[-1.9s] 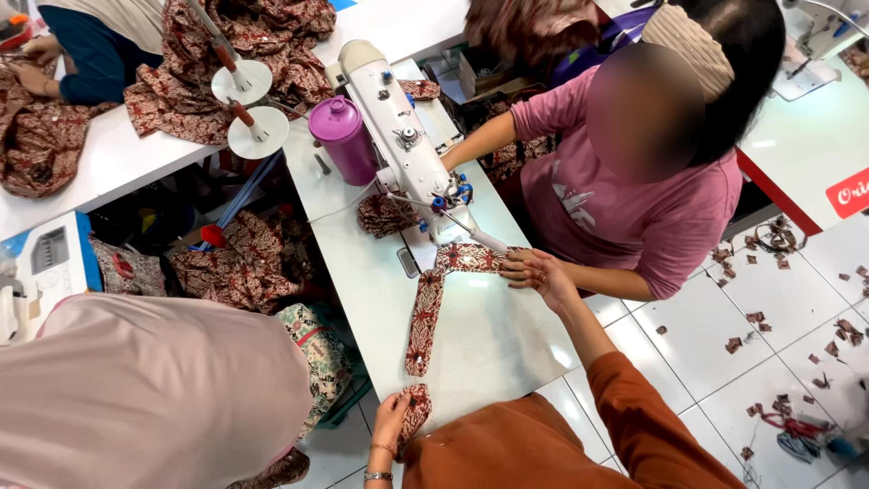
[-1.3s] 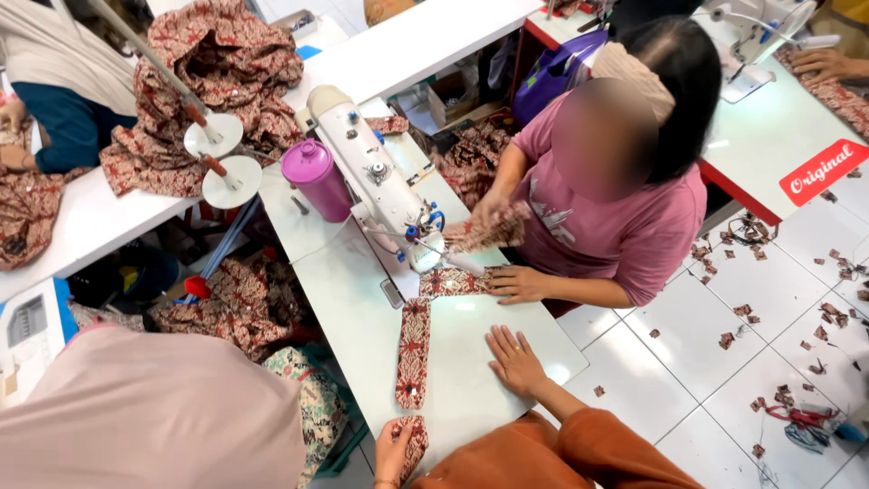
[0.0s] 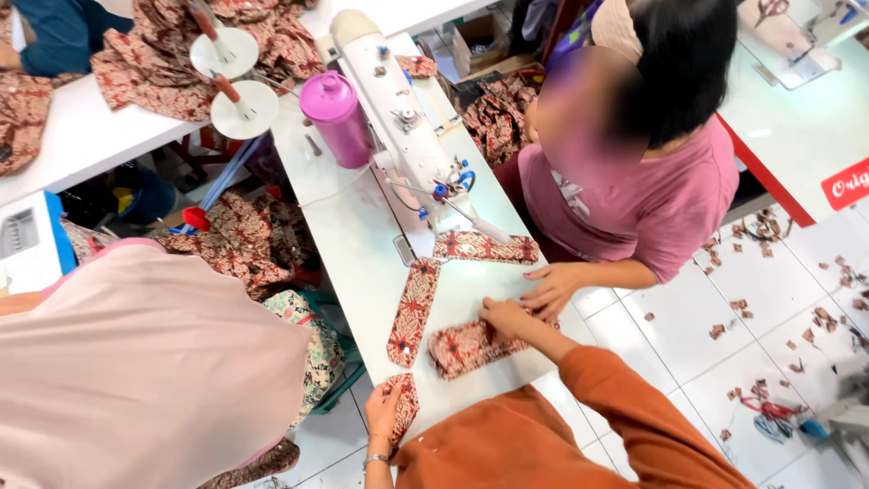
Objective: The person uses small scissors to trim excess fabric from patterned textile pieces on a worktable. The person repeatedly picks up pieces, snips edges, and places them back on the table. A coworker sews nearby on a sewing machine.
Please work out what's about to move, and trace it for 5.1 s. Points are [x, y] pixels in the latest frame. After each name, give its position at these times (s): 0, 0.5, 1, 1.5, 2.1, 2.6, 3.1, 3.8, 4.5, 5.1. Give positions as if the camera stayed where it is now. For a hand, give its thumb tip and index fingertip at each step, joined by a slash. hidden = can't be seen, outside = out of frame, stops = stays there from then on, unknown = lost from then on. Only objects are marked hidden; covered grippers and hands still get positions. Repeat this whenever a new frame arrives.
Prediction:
small black thread scissors: [449, 125] [449, 125] [449, 125] [449, 125] [449, 125] [449, 125] [441, 121] [375, 371] [333, 410] [298, 425]
stack of batik fabric pieces: [482, 342] [493, 267] [500, 265] [515, 261] [365, 183] stops
batik fabric cuff piece: [401, 409] [400, 409] [401, 405] [401, 404] [399, 398] hidden hidden [398, 373] [398, 382] [381, 385]
left hand: [401, 377]/[396, 377] [399, 375]/[394, 374] [402, 375]/[394, 376] [402, 372]/[397, 372] [403, 361]/[399, 361] [389, 354]/[385, 353] [394, 341]/[392, 337] [399, 365]/[396, 355] [400, 363]/[403, 357] [385, 370]/[378, 367]
right hand: [497, 347]/[484, 320] [497, 260]/[497, 239] [483, 347]/[477, 322] [491, 317]/[487, 299] [504, 216]/[503, 206] [491, 191]/[488, 157] [477, 190]/[478, 180] [431, 359]/[430, 365] [407, 351]/[414, 363] [416, 349]/[408, 341]

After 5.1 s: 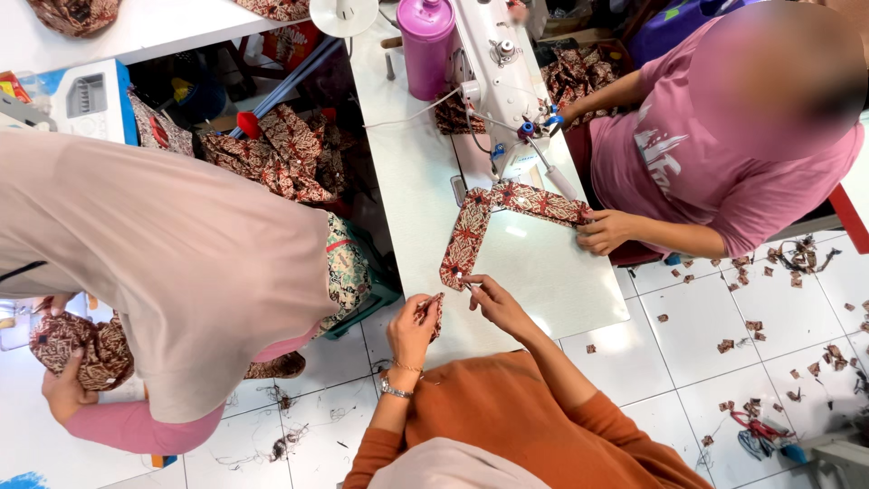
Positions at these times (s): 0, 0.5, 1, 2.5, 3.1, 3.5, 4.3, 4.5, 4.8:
small black thread scissors: [468, 284] [499, 316] [545, 235] [502, 300] [494, 301] [505, 296] [524, 308] [532, 285] [519, 283]
batik fabric cuff piece: [429, 318] [453, 332] [486, 294] hidden hidden hidden [539, 287] stops
batik fabric cuff piece: [466, 239] [466, 239] [466, 239] [465, 335] [467, 338] [464, 335] [440, 326] [444, 324] [444, 316]
left hand: [435, 305]/[429, 301] [458, 320]/[447, 312] [442, 335]/[451, 331] [482, 335]/[465, 286] [480, 335]/[470, 288] [478, 334]/[467, 287] [448, 308]/[421, 301] [450, 315]/[429, 310] [455, 318]/[445, 310]
right hand: [473, 290]/[463, 283] [473, 323]/[474, 300] [519, 246]/[534, 244] [493, 315]/[472, 299] [488, 315]/[474, 300] [488, 319]/[483, 294] [505, 328]/[499, 298] [489, 299]/[481, 295] [460, 299]/[464, 297]

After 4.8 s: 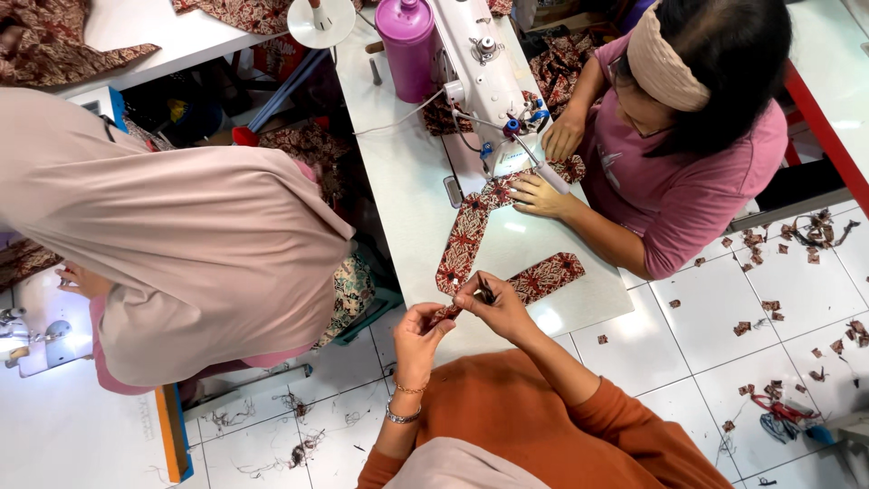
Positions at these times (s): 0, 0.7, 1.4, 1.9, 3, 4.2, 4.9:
small black thread scissors: [485, 289] [459, 303] [469, 307] [466, 309] [521, 220] [614, 255] [550, 260]
batik fabric cuff piece: [441, 316] [438, 317] hidden hidden [449, 290] [509, 287] [520, 251]
batik fabric cuff piece: [462, 244] [462, 244] [448, 257] [443, 262] [450, 253] [461, 262] [461, 262]
left hand: [451, 318]/[442, 311] [441, 308]/[445, 305] [436, 316]/[437, 310] [438, 316]/[438, 311] [486, 315]/[445, 277] [523, 337]/[524, 278] [535, 294]/[530, 258]
right hand: [455, 299]/[460, 297] [460, 309]/[457, 289] [462, 317]/[459, 295] [462, 321]/[457, 298] [502, 212]/[505, 220] [593, 267]/[619, 243] [529, 265]/[530, 245]

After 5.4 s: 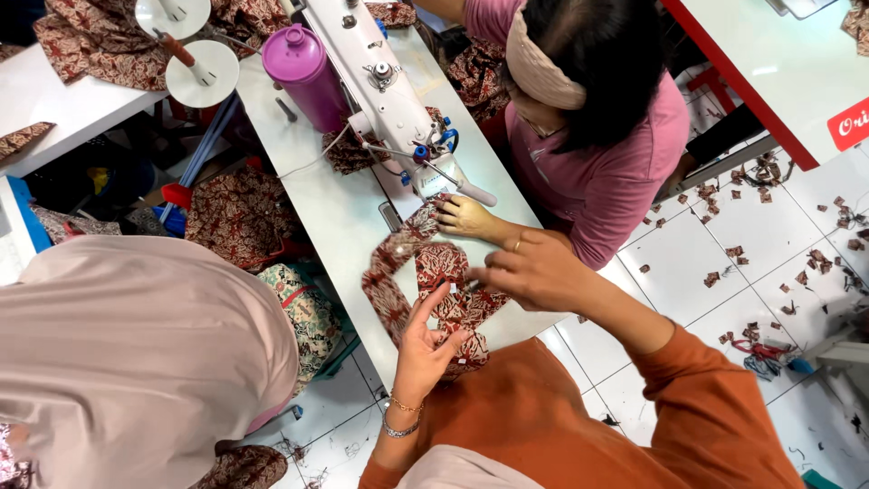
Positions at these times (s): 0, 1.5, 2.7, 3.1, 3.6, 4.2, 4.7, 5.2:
small black thread scissors: [474, 283] [498, 289] [464, 325] [448, 327] [450, 338] [447, 332] [447, 332] [455, 335]
batik fabric cuff piece: [443, 283] [470, 330] [491, 299] stops
batik fabric cuff piece: [388, 302] [409, 342] [417, 324] [417, 321] [410, 330] [416, 320] [426, 329] [422, 331]
left hand: [466, 330]/[446, 282] [456, 373]/[467, 331] [437, 339]/[423, 326] [417, 336]/[409, 343] [422, 346]/[423, 345] [424, 336]/[408, 331] [429, 338]/[417, 333] [427, 346]/[426, 345]
right hand: [496, 287]/[466, 268] [492, 324]/[460, 300] [442, 339]/[442, 331] [449, 341]/[440, 311] [449, 347]/[439, 327] [444, 341]/[433, 317] [449, 339]/[438, 319] [460, 343]/[449, 323]

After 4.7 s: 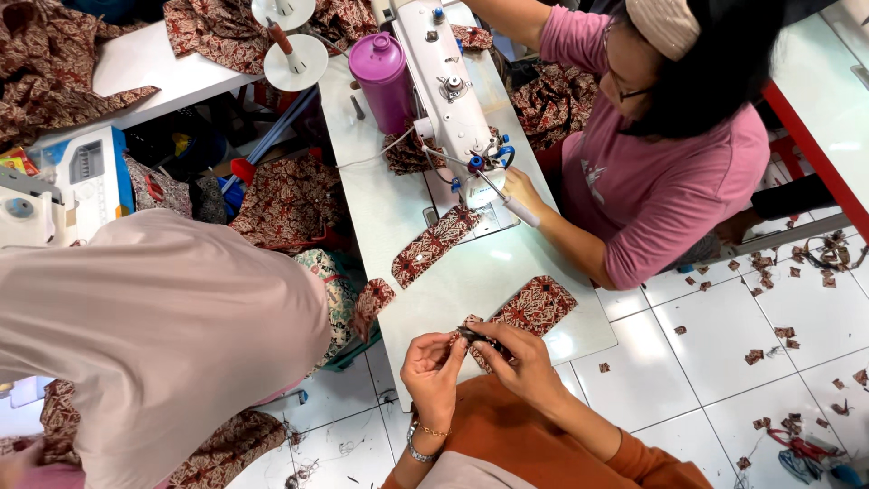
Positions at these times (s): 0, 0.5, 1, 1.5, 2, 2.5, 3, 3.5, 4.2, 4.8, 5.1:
small black thread scissors: [479, 338] [486, 342] [625, 293] [641, 264] [629, 239] hidden hidden hidden [533, 313] hidden hidden
batik fabric cuff piece: [459, 333] [457, 332] [531, 331] [574, 291] [529, 304] [475, 317] [477, 315] [472, 313] [535, 315] stops
batik fabric cuff piece: hidden hidden hidden [450, 444] [464, 406] [455, 401] [457, 398] [457, 399] [481, 377] [494, 365] [486, 359]
left hand: [460, 342]/[449, 335] [458, 347]/[458, 346] [486, 383]/[491, 378] [491, 431]/[529, 382] [505, 372]/[523, 352] [484, 350]/[485, 309] [485, 348]/[487, 310] [485, 350]/[484, 312] [480, 349]/[479, 335] [469, 318]/[477, 324] [454, 311]/[465, 315]
right hand: [480, 345]/[473, 324] [490, 351]/[483, 330] [590, 285]/[584, 287] [617, 263]/[612, 257] [601, 247]/[602, 237] [524, 331]/[490, 315] [513, 335]/[491, 321] [515, 335]/[489, 323] [515, 311]/[512, 311] [510, 324]/[508, 318] [514, 321]/[514, 315]

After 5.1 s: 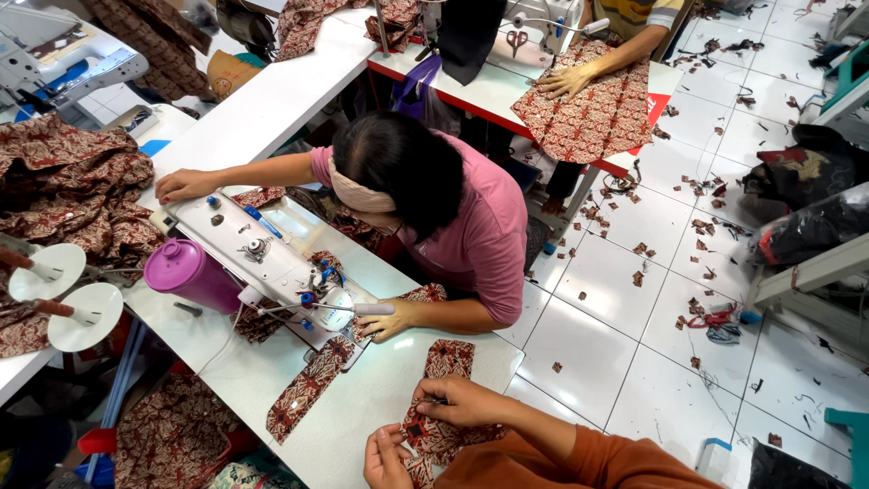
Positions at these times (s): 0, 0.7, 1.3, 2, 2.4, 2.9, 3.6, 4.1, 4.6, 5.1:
small black thread scissors: hidden hidden [429, 406] [460, 370] [450, 423] [416, 427] [385, 443] [389, 444] [389, 445] [426, 346]
batik fabric cuff piece: [443, 387] [433, 395] [415, 400] [414, 411] [432, 392] [416, 387] [416, 387] [416, 387] [416, 387] hidden
batik fabric cuff piece: [418, 466] [429, 474] [425, 482] outside outside [411, 473] [407, 469] [410, 471] [412, 472] [420, 451]
left hand: [381, 432]/[395, 428] [414, 429]/[413, 420] [413, 433]/[404, 421] [332, 469]/[320, 459] [332, 487]/[320, 480] [393, 452]/[392, 456] [385, 456]/[384, 448] [383, 457]/[386, 447] [388, 458]/[392, 450] [405, 453]/[406, 447]
right hand: [420, 411]/[419, 405] [423, 383]/[417, 378] [412, 411]/[397, 399] [436, 371]/[428, 361] [459, 423]/[435, 415] [396, 446]/[397, 442] [396, 447]/[371, 429] [400, 449]/[376, 431] [402, 446]/[379, 435] [405, 355]/[407, 360]

